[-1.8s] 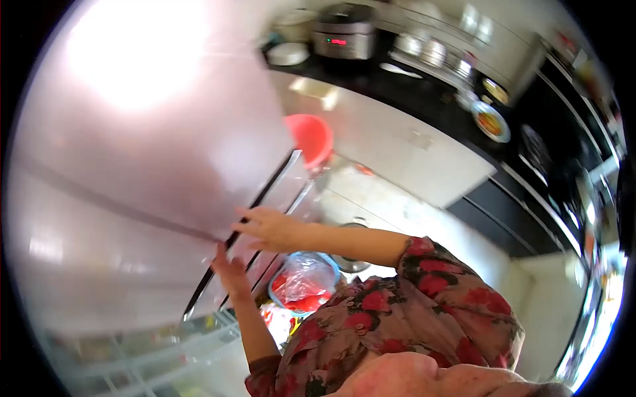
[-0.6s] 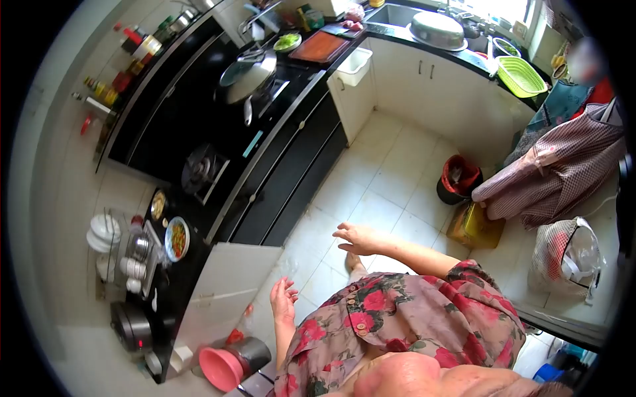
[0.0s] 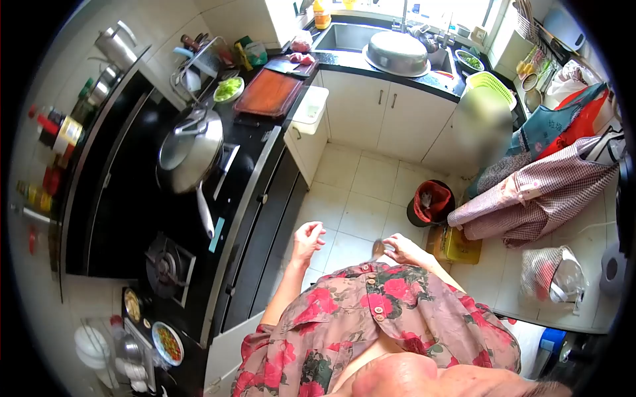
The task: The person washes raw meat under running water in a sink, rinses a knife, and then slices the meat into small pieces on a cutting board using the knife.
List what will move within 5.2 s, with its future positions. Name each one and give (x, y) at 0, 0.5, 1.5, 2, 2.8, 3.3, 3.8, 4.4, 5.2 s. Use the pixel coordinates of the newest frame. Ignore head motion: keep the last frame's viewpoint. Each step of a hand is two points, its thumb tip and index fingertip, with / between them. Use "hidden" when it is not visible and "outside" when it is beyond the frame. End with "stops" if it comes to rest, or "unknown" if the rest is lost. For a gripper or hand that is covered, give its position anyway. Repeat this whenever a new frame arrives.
fatty raw meat piece: (295, 58) (295, 58) (305, 52) (314, 54) (356, 18) (373, 22) (379, 28) (374, 30) (369, 29)
lean pink raw meat piece: (307, 60) (307, 60) (307, 60) (315, 61) (361, 28) (376, 32) (380, 36) (372, 40) (373, 38)
left hand: (319, 225)/(320, 223) (341, 106)/(335, 102) (302, 47)/(302, 44) (319, 54)/(317, 51) (355, 15)/(356, 15) (372, 18)/(374, 21) (382, 27)/(380, 27) (373, 28)/(372, 29) (369, 28)/(370, 29)
right hand: (385, 253)/(384, 242) (396, 147)/(393, 139) (372, 67)/(370, 64) (396, 48)/(393, 43) (397, 24)/(398, 27) (394, 28)/(395, 31) (379, 23)/(380, 27) (374, 23)/(373, 25) (373, 28)/(375, 30)

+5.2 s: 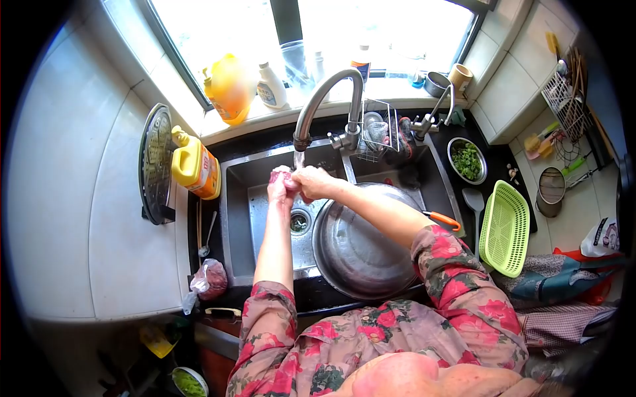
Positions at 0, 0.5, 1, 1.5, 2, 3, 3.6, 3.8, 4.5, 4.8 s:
fatty raw meat piece: (285, 179) (296, 164) (294, 180) (297, 174) (295, 168) (300, 179) (294, 190) (308, 175) (305, 168) (293, 190)
lean pink raw meat piece: (299, 191) (298, 175) (303, 194) (299, 182) (298, 185) (308, 186) (297, 197) (314, 179) (315, 175) (297, 214)
left hand: (283, 170)/(284, 169) (301, 157)/(301, 164) (279, 172)/(299, 169) (296, 160)/(300, 165) (293, 160)/(280, 153) (310, 170)/(309, 169) (296, 195)/(294, 186) (309, 176)/(305, 166) (309, 173)/(309, 169) (297, 184)/(294, 177)
right hand: (295, 189)/(298, 186) (299, 164)/(297, 147) (288, 173)/(287, 180) (303, 173)/(308, 170) (292, 164)/(291, 164) (329, 149)/(330, 147) (334, 159)/(330, 150) (333, 139)/(340, 132) (326, 140)/(331, 140) (327, 137)/(331, 139)

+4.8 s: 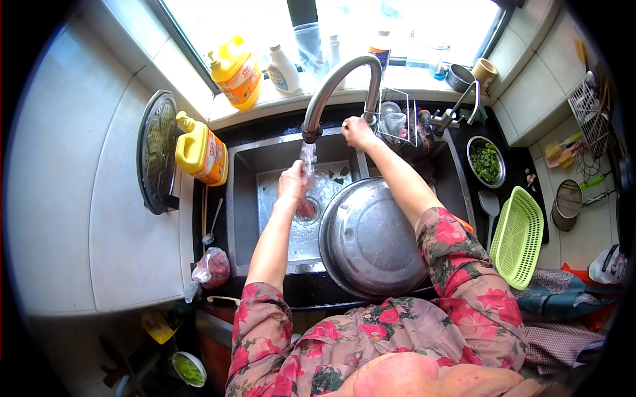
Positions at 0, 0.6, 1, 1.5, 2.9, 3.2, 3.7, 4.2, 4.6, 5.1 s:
fatty raw meat piece: (302, 181) (280, 195) (280, 213) (209, 326) (213, 349) stops
lean pink raw meat piece: (305, 205) (289, 212) (300, 227) (227, 337) (218, 335) stops
steel cleaver with dark handle: (216, 329) (216, 329) (216, 329) (216, 329) (254, 328) (257, 276) (259, 350) (261, 301) (267, 276) (297, 198)
left hand: (307, 175)/(304, 167) (280, 188)/(281, 190) (275, 213)/(271, 214) (197, 331)/(195, 327) (217, 363)/(209, 364) (222, 365)/(220, 365) (215, 360)/(215, 359) (222, 344)/(218, 341) (281, 278)/(291, 268) (293, 209)/(298, 212)
right hand: (341, 126)/(345, 129) (339, 179)/(340, 173) (318, 248)/(316, 238) (259, 358)/(244, 347) (281, 339)/(279, 334) (296, 305)/(289, 292) (290, 361)/(281, 353) (302, 326)/(293, 312) (301, 311)/(288, 296) (344, 125)/(350, 133)

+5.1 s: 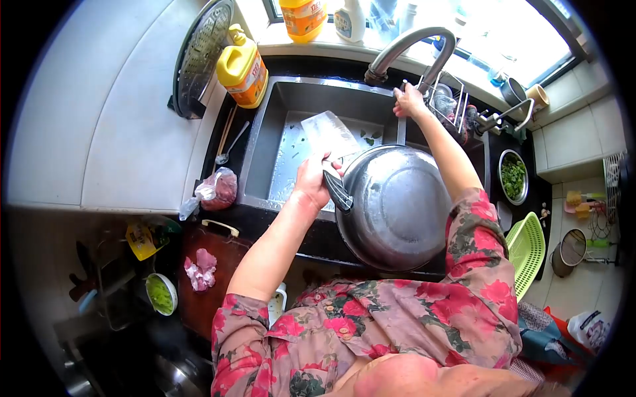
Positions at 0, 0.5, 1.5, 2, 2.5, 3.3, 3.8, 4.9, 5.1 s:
fatty raw meat piece: (196, 275) (196, 275) (196, 275) (196, 275) (193, 269) (204, 293) (203, 316) (209, 309) (209, 305)
steel cleaver with dark handle: (331, 139) (344, 122) (333, 121) (234, 220) (202, 301) (200, 313) (200, 314) (203, 322) (207, 319)
chrome faucet lever: (402, 90) (397, 95) (394, 93) (393, 109) stops
left hand: (326, 148)/(329, 152) (340, 133)/(342, 138) (314, 154)/(313, 153) (266, 204)/(277, 199) (193, 271)/(185, 272) (204, 294)/(208, 294) (200, 318)/(197, 309) (205, 305)/(205, 305) (210, 302)/(206, 303)
right hand: (395, 88)/(398, 98) (391, 91)/(392, 99) (390, 84)/(389, 94) (288, 241)/(267, 212) (246, 301)/(238, 285) (235, 312)/(227, 301) (236, 310)/(230, 299) (234, 310)/(234, 306) (232, 307)/(232, 304)

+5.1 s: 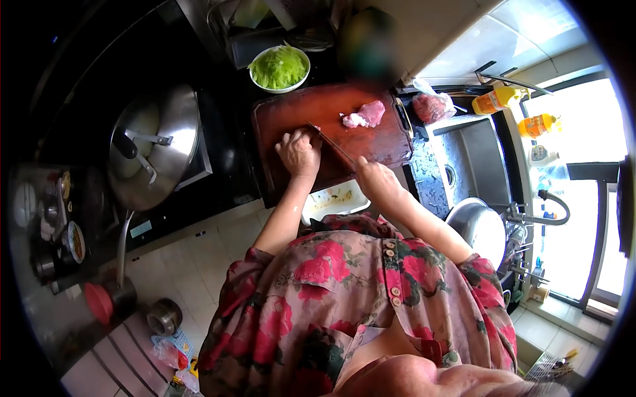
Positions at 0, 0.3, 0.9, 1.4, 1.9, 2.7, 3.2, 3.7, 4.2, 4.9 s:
steel cleaver with dark handle: (337, 148) (333, 129) (330, 139) (330, 134) (329, 133) (313, 128) (326, 141) (327, 137) (332, 139) (326, 127)
right hand: (359, 171)/(361, 169) (357, 161)/(361, 158) (362, 167)/(365, 164) (359, 164)/(365, 163) (359, 162)/(361, 163) (340, 153)/(343, 153) (352, 159)/(358, 160) (356, 159)/(363, 162) (357, 157)/(362, 159) (350, 150)/(356, 152)

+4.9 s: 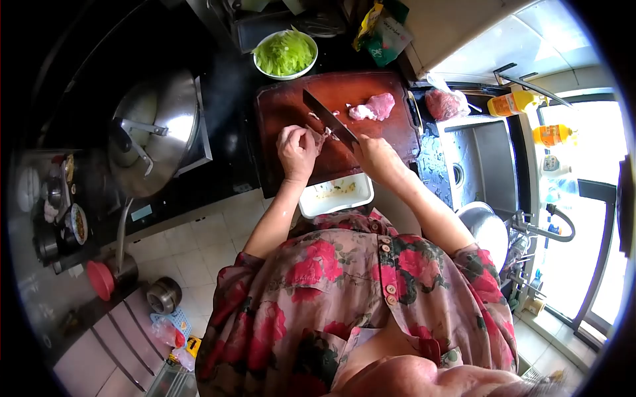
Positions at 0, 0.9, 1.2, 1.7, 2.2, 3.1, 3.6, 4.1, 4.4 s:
fatty raw meat piece: (309, 139) (309, 139) (310, 141) (301, 148) (298, 149) stops
steel cleaver with dark handle: (330, 119) (318, 129) (315, 128) (347, 124) (322, 144) (310, 122) (301, 120) (288, 116) (321, 122)
left hand: (310, 132)/(308, 133) (311, 134)/(308, 135) (316, 138)/(312, 135) (294, 150)/(304, 143) (307, 143)/(303, 142) (302, 140)/(300, 140) (302, 142)/(300, 142) (305, 145)/(302, 144) (294, 148)/(278, 138)
right hand: (354, 145)/(360, 148) (346, 151)/(351, 152) (348, 154)/(352, 154) (370, 149)/(374, 151) (354, 166)/(358, 167) (339, 155)/(343, 154) (333, 152)/(335, 150) (323, 147)/(325, 145) (350, 148)/(354, 152)

